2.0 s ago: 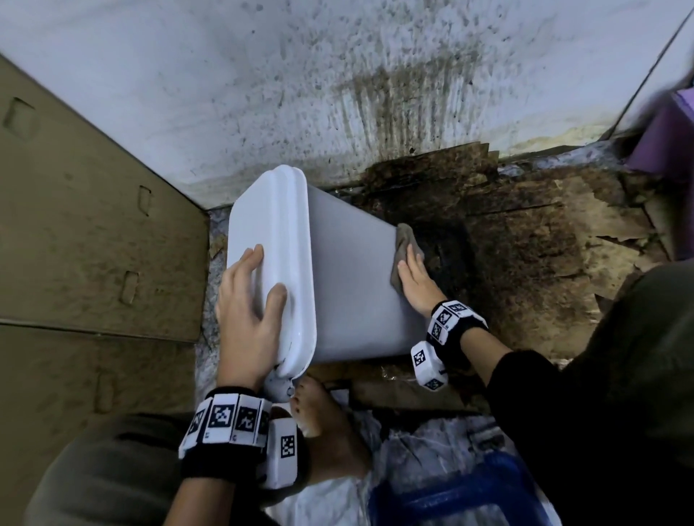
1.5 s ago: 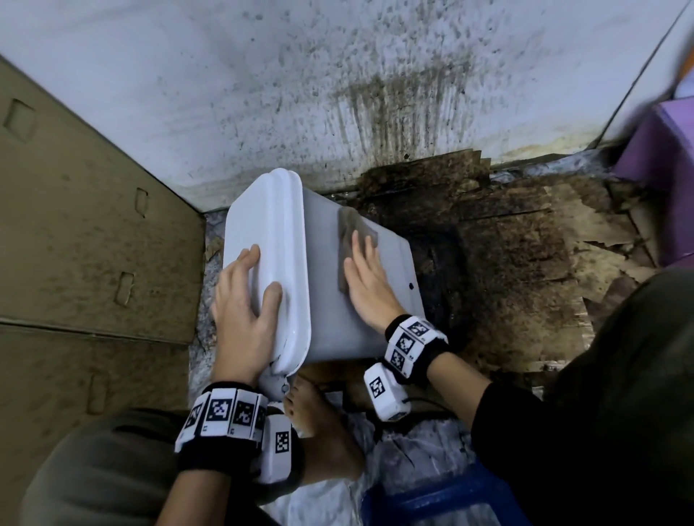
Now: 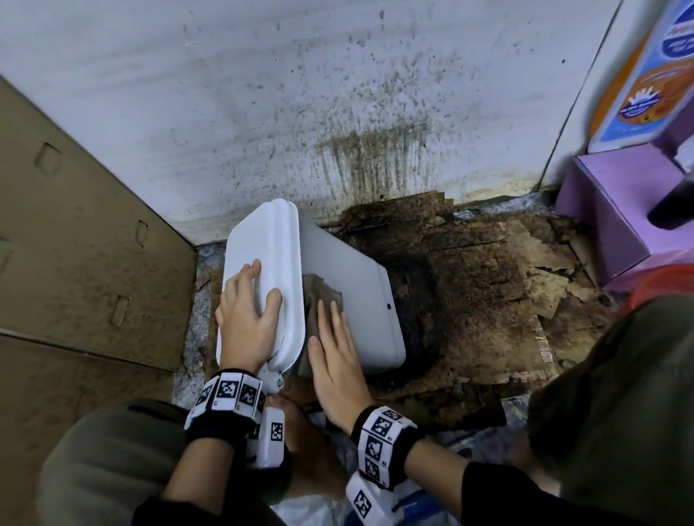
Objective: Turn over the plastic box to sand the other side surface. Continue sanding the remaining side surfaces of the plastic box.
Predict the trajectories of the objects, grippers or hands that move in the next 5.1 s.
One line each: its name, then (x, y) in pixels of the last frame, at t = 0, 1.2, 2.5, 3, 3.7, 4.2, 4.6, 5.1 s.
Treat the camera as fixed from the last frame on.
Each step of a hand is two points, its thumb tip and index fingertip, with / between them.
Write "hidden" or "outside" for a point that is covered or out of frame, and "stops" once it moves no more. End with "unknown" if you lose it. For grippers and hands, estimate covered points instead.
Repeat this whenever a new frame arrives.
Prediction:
grey plastic box with white lid: (307, 291) (306, 289) (352, 275) (360, 278) (374, 278) (371, 281) (363, 281) (374, 283)
grey-brown sandpaper sheet: (319, 309) (323, 300) (408, 247) (411, 247) (423, 276) (429, 239) (430, 203) (461, 219)
left hand: (273, 290)/(260, 263) (277, 288)/(263, 260) (385, 274)/(375, 246) (336, 270)/(319, 290) (336, 263)/(328, 265) (329, 283)/(315, 284) (329, 310)/(311, 330) (322, 294)/(314, 305)
right hand: (313, 338)/(320, 302) (316, 325)/(322, 293) (405, 259)/(404, 239) (403, 254)/(400, 235) (395, 282)/(445, 262) (414, 231)/(452, 216) (399, 203)/(434, 186) (429, 220)/(474, 205)

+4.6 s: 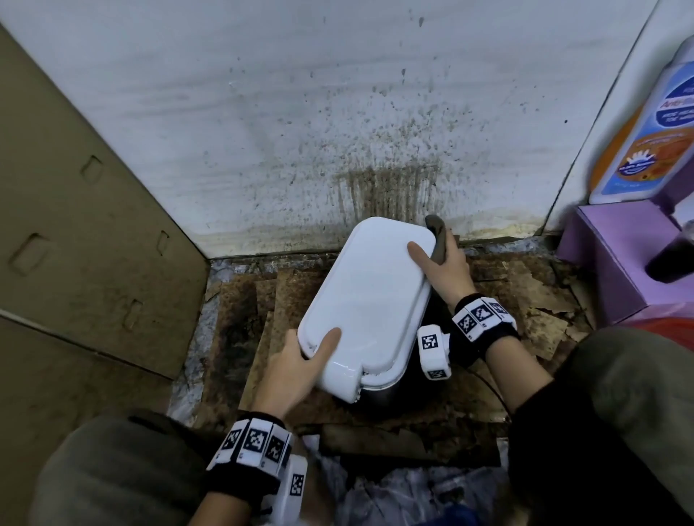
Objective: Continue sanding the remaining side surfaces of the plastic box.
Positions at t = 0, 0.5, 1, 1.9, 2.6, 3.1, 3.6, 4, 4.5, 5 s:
grey plastic box with white lid: (369, 306) (378, 309) (384, 314) (381, 315) (377, 315) (307, 315) (298, 312) stops
grey-brown sandpaper sheet: (436, 239) (464, 256) (474, 294) (472, 265) (474, 291) (393, 286) (394, 277) (319, 274) (364, 300) (337, 279)
left hand: (335, 330)/(315, 348) (329, 314)/(321, 324) (325, 296)/(299, 282) (320, 308)/(298, 317) (312, 289)/(287, 268) (369, 280)/(353, 249) (321, 282)/(307, 244) (302, 282)/(288, 247) (278, 282)/(270, 249) (288, 281)/(281, 249)
right hand: (407, 237)/(440, 224) (434, 255)/(477, 244) (436, 286)/(494, 284) (453, 263)/(466, 256) (480, 298)/(479, 284) (404, 282)/(388, 271) (401, 274)/(400, 256) (328, 286)/(332, 256) (370, 309)/(375, 286) (342, 286)/(349, 264)

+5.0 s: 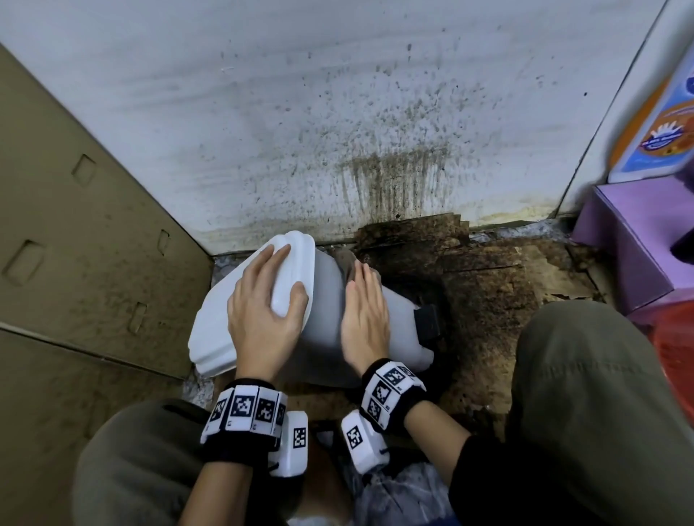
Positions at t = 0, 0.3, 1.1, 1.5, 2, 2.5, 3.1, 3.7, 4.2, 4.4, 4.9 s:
grey-brown sandpaper sheet: (347, 277) (332, 267) (347, 264) (376, 289) (386, 294) (337, 272) (394, 287) (344, 279) (375, 310) (395, 319) (334, 290)
left hand: (296, 283)/(287, 248) (308, 286)/(297, 248) (329, 287)/(320, 248) (320, 281)/(313, 245) (308, 280)/(299, 245) (304, 281)/(296, 247) (328, 285)/(320, 250) (319, 282)/(310, 249) (306, 282)/(299, 248) (313, 281)/(305, 248) (301, 279)/(294, 247)
right hand: (353, 284)/(359, 260) (345, 274)/(340, 247) (359, 263)/(351, 243) (389, 306)/(390, 280) (392, 304)/(398, 285) (348, 280)/(347, 252) (405, 289)/(397, 281) (344, 289)/(345, 259) (385, 324)/(387, 294) (401, 329)/(405, 303) (334, 301)/(336, 266)

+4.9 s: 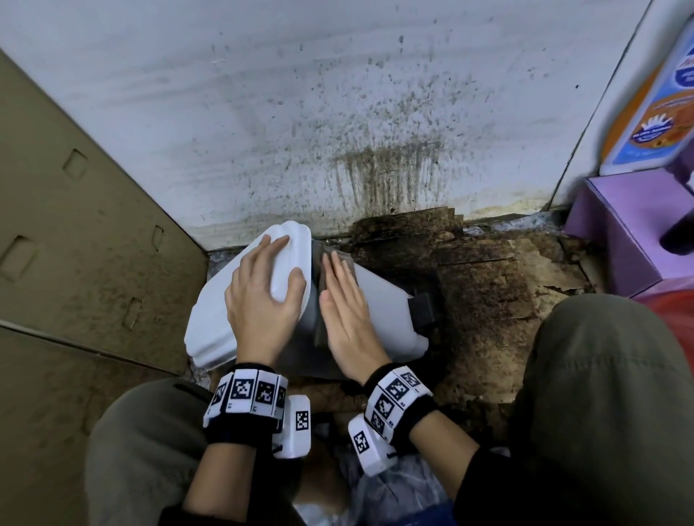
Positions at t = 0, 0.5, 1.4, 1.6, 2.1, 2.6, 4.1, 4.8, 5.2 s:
grey-brown sandpaper sheet: (327, 282) (390, 309) (364, 311) (383, 318) (326, 284) (342, 259) (376, 277) (363, 249) (372, 241)
left hand: (294, 271)/(286, 240) (303, 272)/(295, 239) (286, 272)/(279, 242) (279, 272)/(273, 242) (289, 270)/(282, 240) (298, 272)/(289, 240) (308, 274)/(301, 244) (326, 269)/(318, 238) (345, 261)/(348, 230)
right hand: (327, 292)/(329, 258) (394, 319)/(398, 294) (366, 331)/(372, 296) (384, 335)/(392, 304) (330, 302)/(332, 265) (347, 278)/(350, 250) (378, 287)/(385, 267) (373, 254)/(361, 234) (383, 241)/(380, 219)

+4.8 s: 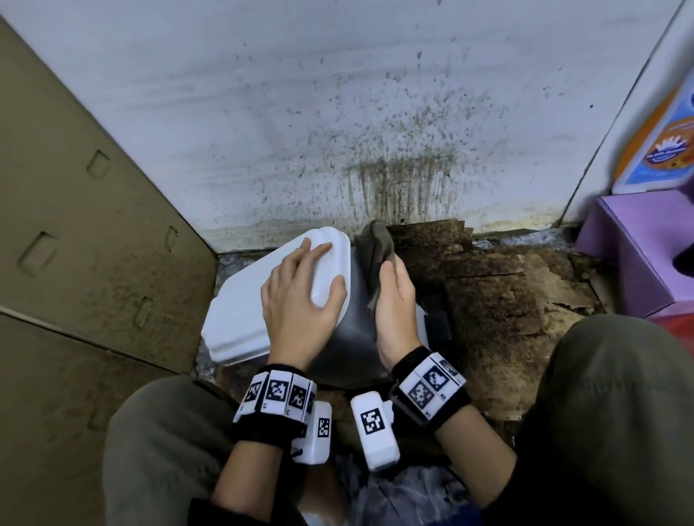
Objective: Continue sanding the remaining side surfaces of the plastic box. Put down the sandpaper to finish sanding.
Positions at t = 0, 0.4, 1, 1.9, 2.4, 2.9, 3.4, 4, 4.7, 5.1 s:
grey plastic box with white lid: (312, 312) (318, 300) (370, 309) (386, 309) (379, 308) (378, 311) (382, 304) (385, 303) (388, 301) (392, 301)
grey-brown sandpaper sheet: (375, 255) (384, 247) (462, 262) (494, 281) (478, 298) (471, 269) (478, 286) (460, 303) (455, 303) (460, 285)
left hand: (338, 274)/(331, 243) (358, 267)/(361, 236) (328, 284)/(314, 266) (329, 283)/(284, 282) (317, 278)/(274, 270) (347, 309)/(328, 322) (366, 295)/(336, 304) (360, 294)/(343, 292) (373, 305)/(363, 284) (379, 300)/(357, 283)
right hand: (385, 261)/(373, 240) (396, 247)/(393, 226) (441, 270)/(469, 236) (460, 285)/(496, 260) (442, 309)/(492, 285) (438, 274)/(453, 254) (446, 292)/(469, 266) (433, 308)/(455, 288) (432, 312)/(461, 283) (467, 294)/(463, 273)

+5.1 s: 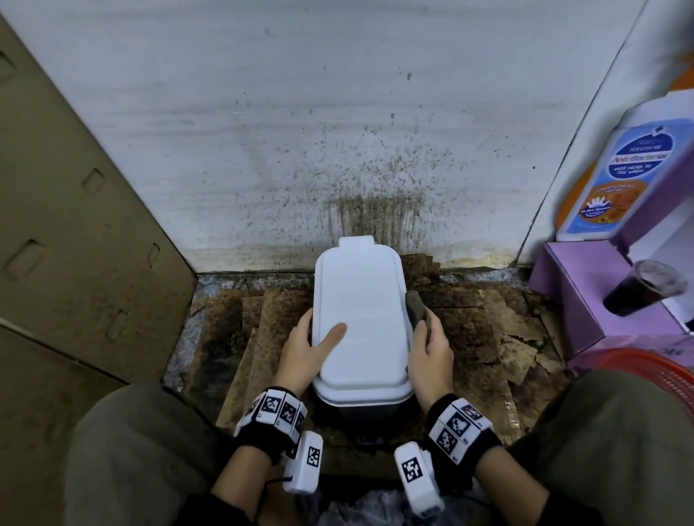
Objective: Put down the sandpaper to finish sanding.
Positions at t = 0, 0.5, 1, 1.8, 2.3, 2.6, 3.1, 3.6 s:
grey plastic box with white lid: (361, 328) (358, 325) (358, 309) stops
grey-brown sandpaper sheet: (416, 312) (384, 329) (379, 344) (492, 311) outside outside (628, 444) (621, 444)
left hand: (345, 322)/(328, 306) (331, 311)/(330, 295) (360, 334)/(338, 321) (461, 287)/(457, 290) outside (692, 389)/(667, 379) (604, 411)/(598, 410) (598, 412)/(598, 403)
right hand: (422, 321)/(420, 302) (353, 360)/(340, 330) (403, 343)/(413, 324) (532, 306)/(538, 313) outside outside (651, 470)/(656, 474) (646, 469)/(664, 475)

